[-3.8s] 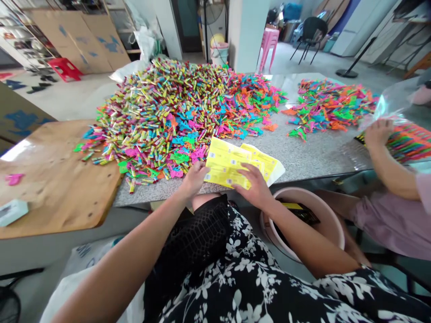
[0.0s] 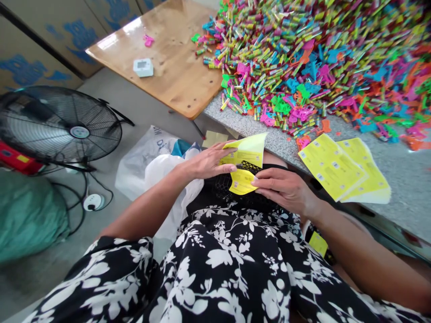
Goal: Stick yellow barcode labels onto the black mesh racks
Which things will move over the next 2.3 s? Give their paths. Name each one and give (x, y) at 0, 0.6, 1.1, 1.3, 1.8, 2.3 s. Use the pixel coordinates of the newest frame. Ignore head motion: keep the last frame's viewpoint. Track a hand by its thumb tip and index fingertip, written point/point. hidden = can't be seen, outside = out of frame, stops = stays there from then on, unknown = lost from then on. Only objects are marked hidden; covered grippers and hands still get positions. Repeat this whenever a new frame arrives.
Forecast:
black mesh rack: (232, 182) (232, 182) (232, 182) (232, 182) (254, 178) (253, 178)
left hand: (236, 171)/(240, 151) (238, 185)/(244, 151) (236, 187)/(242, 150) (236, 186)/(240, 151) (230, 199)/(238, 162) (231, 197)/(239, 162)
right hand: (258, 192)/(249, 187) (263, 194)/(257, 175) (260, 185)/(264, 173) (257, 188)/(263, 177) (263, 182)/(263, 176) (266, 189)/(261, 184)

